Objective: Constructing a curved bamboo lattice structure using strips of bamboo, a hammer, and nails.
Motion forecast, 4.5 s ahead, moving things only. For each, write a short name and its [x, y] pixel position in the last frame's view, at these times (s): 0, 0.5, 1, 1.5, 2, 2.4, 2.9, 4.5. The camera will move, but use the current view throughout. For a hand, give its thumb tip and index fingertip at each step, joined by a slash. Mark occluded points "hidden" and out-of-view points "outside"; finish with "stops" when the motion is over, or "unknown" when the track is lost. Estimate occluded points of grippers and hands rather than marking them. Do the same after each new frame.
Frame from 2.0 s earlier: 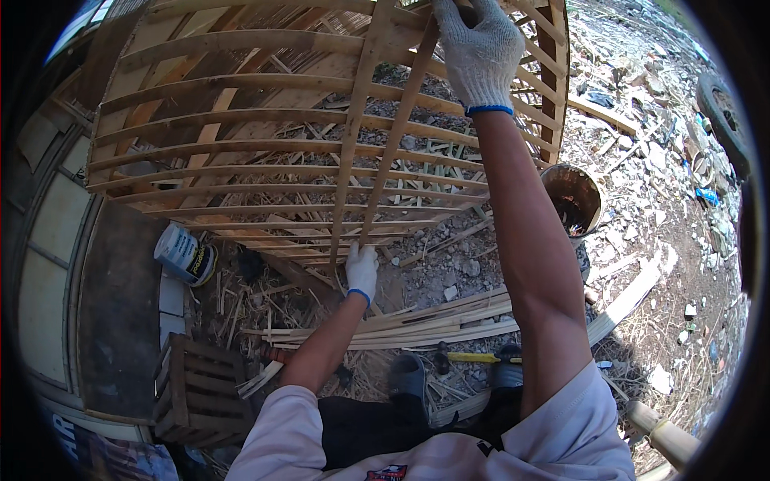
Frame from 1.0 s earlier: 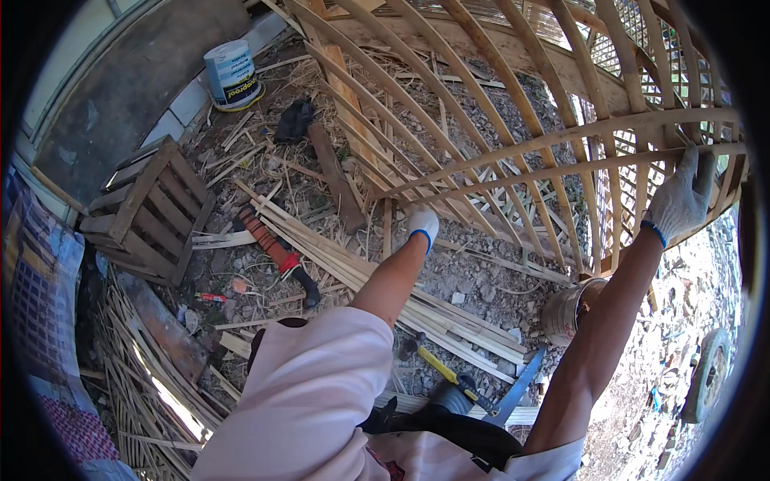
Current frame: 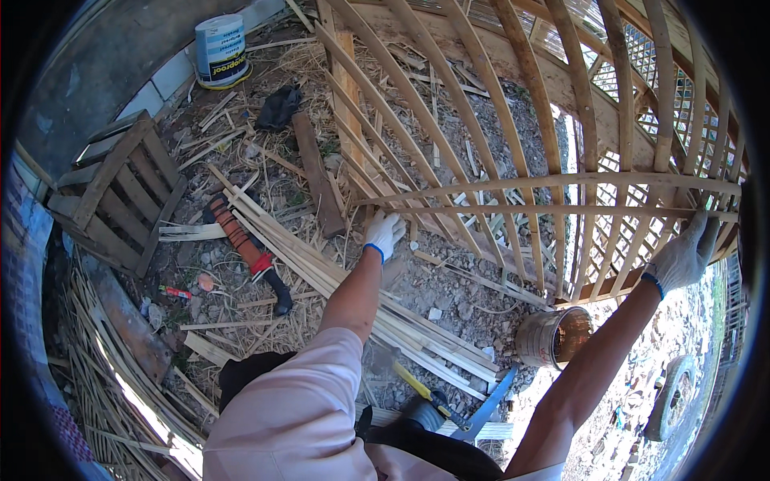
long thin bamboo strip: [553, 209] [553, 213] [542, 210] [546, 209] [546, 209] [552, 210] [543, 206] [592, 205]
left hand: [394, 214]/[393, 209] [403, 215]/[400, 209] [374, 199]/[390, 210] [377, 195]/[396, 208] [373, 200]/[397, 208] [380, 197]/[399, 208] [375, 192]/[401, 205] [364, 192]/[381, 206]

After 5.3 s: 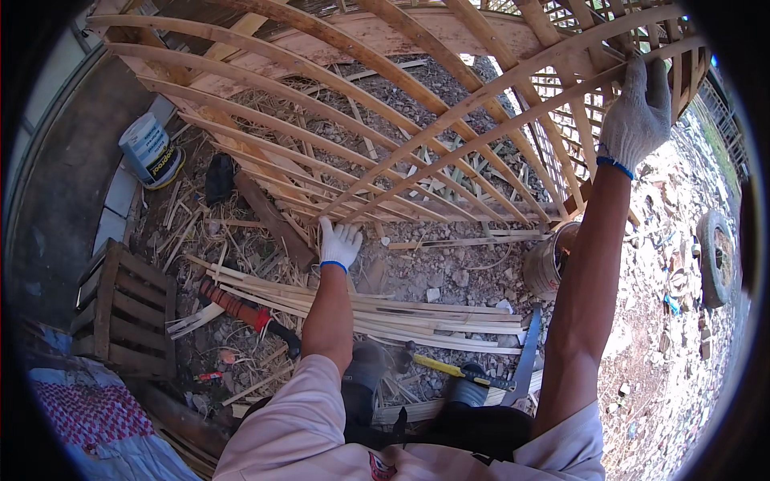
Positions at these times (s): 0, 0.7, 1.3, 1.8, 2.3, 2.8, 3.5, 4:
long thin bamboo strip: [487, 137] [502, 86] [504, 91] [543, 105] [600, 73] [586, 67] [582, 66] [570, 34]
left hand: [316, 220]/[342, 224] [306, 221]/[327, 237] [309, 221]/[328, 237] [315, 236]/[332, 238] [576, 121]/[587, 102] [567, 111]/[570, 98] [560, 96]/[576, 82] [567, 67]/[559, 53]
right hand: [631, 61]/[647, 60] [608, 57]/[628, 57] [610, 58]/[627, 58] [609, 53]/[626, 54] [613, 57]/[628, 57] [611, 74]/[623, 64] [589, 111]/[586, 94] [524, 249]/[523, 226]

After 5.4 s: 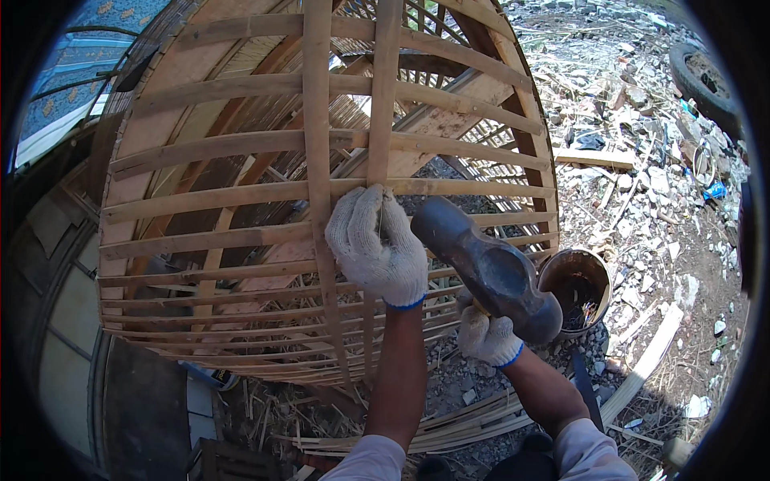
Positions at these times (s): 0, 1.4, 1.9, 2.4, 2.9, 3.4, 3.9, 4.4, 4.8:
long thin bamboo strip: [378, 168] [385, 188] [379, 200] [386, 172] [392, 171] [393, 166] [383, 193] [385, 183] [391, 184]
yellow-handled hammer: [484, 283] [539, 348] [528, 324] [494, 264] [519, 300] [521, 292] [497, 404] stops
left hand: [386, 199]/[374, 193] [377, 218]/[366, 211] [374, 235]/[372, 232] [395, 200]/[382, 189] [400, 197]/[385, 185] [401, 199]/[392, 184] [381, 224]/[369, 209] [379, 226]/[371, 207] [385, 222]/[375, 205]
right hand: [443, 307]/[450, 285] [466, 303]/[468, 308] [483, 305]/[490, 313] [480, 287]/[478, 292] [475, 283]/[476, 286] [493, 323]/[490, 330] [506, 371]/[511, 354] [393, 207]/[404, 199] [413, 194]/[420, 198]

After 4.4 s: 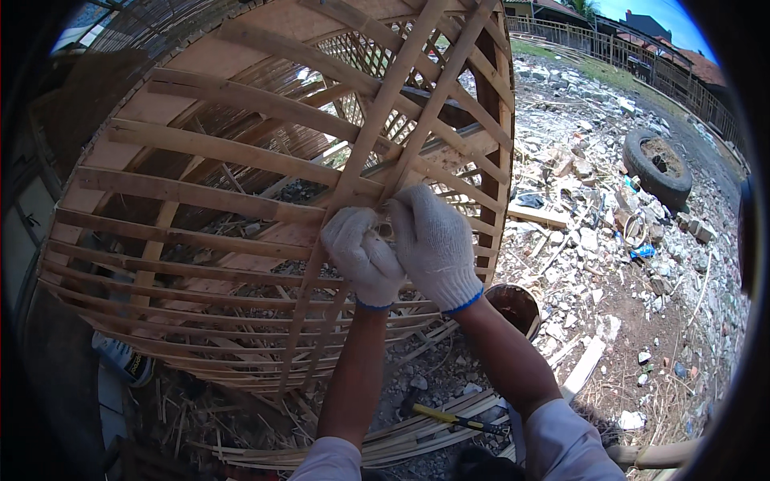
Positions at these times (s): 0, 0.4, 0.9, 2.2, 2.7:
long thin bamboo strip: [390, 192] [394, 195] [415, 225] [462, 358] [461, 375]
left hand: [376, 228]/[372, 210] [384, 224]/[379, 208] [405, 262]/[395, 236] [430, 397]/[436, 380] [426, 407]/[433, 388]
right hand: [391, 214]/[402, 209] [409, 207]/[410, 213] [426, 236]/[420, 245] [452, 390]/[450, 383] [445, 404]/[441, 404]

